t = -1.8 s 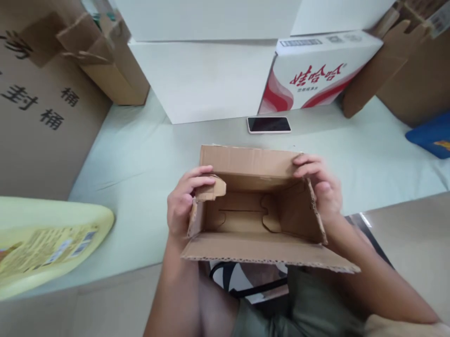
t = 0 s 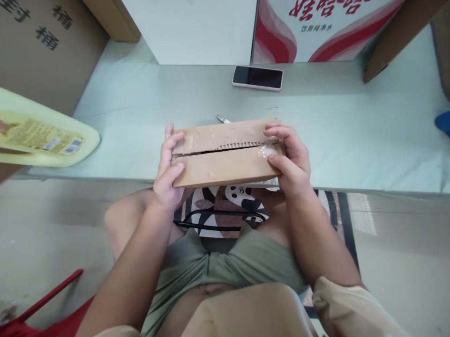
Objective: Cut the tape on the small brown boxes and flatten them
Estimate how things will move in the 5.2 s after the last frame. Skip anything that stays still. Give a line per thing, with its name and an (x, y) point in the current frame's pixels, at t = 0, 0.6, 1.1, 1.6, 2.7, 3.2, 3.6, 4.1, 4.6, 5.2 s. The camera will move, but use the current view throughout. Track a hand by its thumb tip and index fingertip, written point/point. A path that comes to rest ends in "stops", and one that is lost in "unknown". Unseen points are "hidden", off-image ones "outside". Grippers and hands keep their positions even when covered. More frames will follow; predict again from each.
small brown cardboard box: (225, 154) (231, 152) (208, 110) (219, 149) (222, 160) (239, 155) (251, 158) stops
white utility knife: (224, 119) (224, 119) hidden hidden (274, 111) (289, 103) (279, 117) (278, 120) (270, 126) (268, 131)
left hand: (180, 170)/(181, 140) (186, 162)/(185, 142) (167, 147)/(173, 142) (196, 167)/(198, 174) (180, 141)/(188, 129) (200, 136)/(210, 123) (219, 126)/(221, 112) (217, 122)/(216, 110) stops
right hand: (268, 160)/(263, 139) (298, 144)/(277, 128) (290, 150)/(266, 118) (266, 161)/(246, 161) (285, 122)/(277, 119) (282, 88)/(285, 107) (268, 112)/(254, 115) (266, 117)/(252, 116) (263, 123)/(248, 123) (265, 130)/(250, 132)

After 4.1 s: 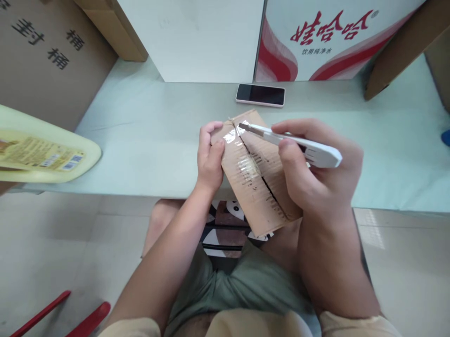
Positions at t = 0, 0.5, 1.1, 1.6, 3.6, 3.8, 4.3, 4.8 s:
small brown cardboard box: (259, 176) (256, 175) (256, 175) (262, 172) (201, 153) (203, 150) (194, 158) (180, 160)
white utility knife: (292, 143) (283, 148) (281, 153) (359, 109) (268, 148) stops
left hand: (224, 141)/(222, 127) (221, 140)/(220, 127) (222, 141)/(221, 130) (243, 162)/(221, 131) (129, 181)/(153, 158) (167, 173)/(165, 174) (158, 171)/(155, 163) (127, 164)/(145, 161)
right hand: (281, 141)/(265, 139) (278, 146)/(260, 146) (278, 153)/(261, 155) (372, 123)/(350, 111) (234, 179)/(231, 152) (238, 159)/(244, 151) (255, 145)/(256, 156) (248, 149)/(251, 145)

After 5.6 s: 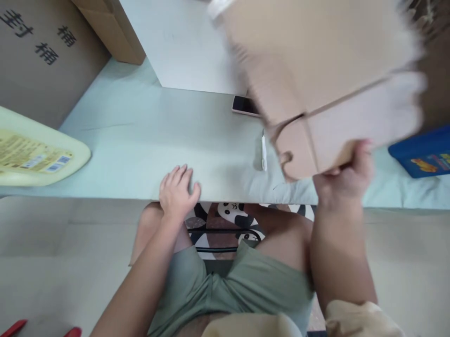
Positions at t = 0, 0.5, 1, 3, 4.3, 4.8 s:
small brown cardboard box: (323, 80) (432, 121) (376, 89) stops
small brown cardboard box: (116, 30) (116, 30) (116, 30) (217, 116) (239, 152) (242, 152)
left hand: (195, 183)/(192, 170) (195, 184)/(194, 170) (194, 183)/(193, 170) (89, 152)/(68, 137) (208, 116)/(207, 130) (224, 125)/(226, 122)
right hand: (355, 138)/(338, 152) (425, 157)/(411, 168) (372, 122)/(370, 123) (175, 111)/(188, 111) (289, 150)/(288, 144) (303, 143)/(285, 155)

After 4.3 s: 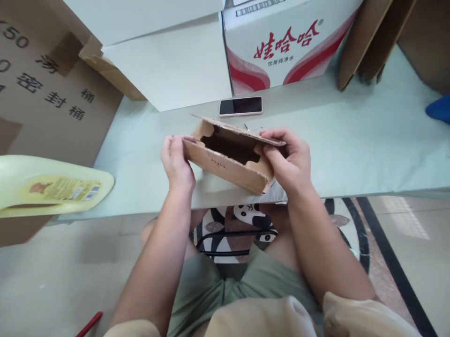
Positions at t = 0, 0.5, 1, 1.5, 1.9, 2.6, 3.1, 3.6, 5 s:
small brown cardboard box: (231, 154) (235, 153) (204, 119) (218, 152) (220, 168) (228, 164) (239, 162) (234, 166) (232, 165)
white utility knife: (247, 127) (247, 127) (247, 127) (247, 127) (247, 127) (256, 142) (264, 106) (234, 150) (224, 160)
left hand: (175, 133)/(183, 144) (200, 135)/(204, 131) (173, 144)/(178, 149) (202, 169)/(219, 188) (181, 148)/(168, 141) (187, 143)/(186, 144) (196, 143)/(199, 145) (187, 146)/(196, 140) (186, 147)/(195, 142)
right hand: (264, 147)/(261, 141) (272, 137)/(259, 153) (247, 151)/(237, 134) (256, 159)/(235, 160) (243, 166)/(237, 171) (258, 159)/(263, 143) (291, 111)/(275, 114) (238, 155)/(227, 146) (233, 167)/(225, 159)

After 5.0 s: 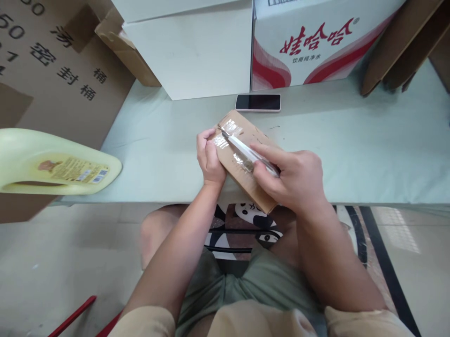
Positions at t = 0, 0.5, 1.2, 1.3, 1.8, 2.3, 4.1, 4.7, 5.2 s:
small brown cardboard box: (247, 161) (248, 156) (251, 164) (251, 163) (244, 159) (239, 155) (230, 145) (231, 143) (213, 163)
white utility knife: (250, 154) (245, 152) (290, 114) (295, 112) (276, 140) (281, 142) stops
left hand: (207, 137)/(214, 133) (207, 136)/(214, 134) (201, 112)/(206, 136) (197, 112)/(195, 140) unknown
right hand: (259, 162)/(247, 153) (255, 159)/(246, 164) (318, 126)/(301, 124) (322, 126)/(309, 120) (279, 154)/(276, 154) (270, 149)/(271, 131) (259, 154)/(276, 117) (285, 142)/(283, 127) (272, 151)/(269, 133)

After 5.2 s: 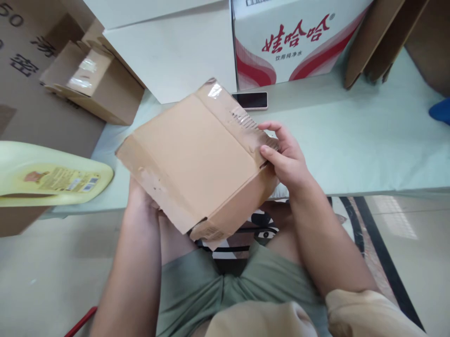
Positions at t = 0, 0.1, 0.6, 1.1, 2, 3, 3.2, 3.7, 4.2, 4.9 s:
small brown cardboard box: (390, 41) (390, 41) (390, 41) (390, 41) (245, 62) (287, 47) (302, 42) stops
small brown cardboard box: (200, 164) (201, 164) (178, 151) (201, 120) hidden hidden hidden hidden hidden hidden
small brown cardboard box: (97, 84) (97, 84) (97, 84) (97, 84) (97, 84) (97, 84) (97, 84) (97, 84) (94, 93) (178, 151)
left hand: (146, 154)/(159, 158) (158, 156)/(162, 156) (116, 151)/(141, 141) (162, 136)/(165, 132) (141, 123)/(155, 118) (138, 120)/(152, 123) (129, 124)/(142, 125) (98, 141)/(104, 140) (83, 145)/(91, 147) (72, 125)/(101, 117)
right hand: (256, 148)/(252, 130) (250, 154)/(244, 137) (247, 156)/(247, 147) (267, 129)/(265, 128) (240, 141)/(254, 154) unknown

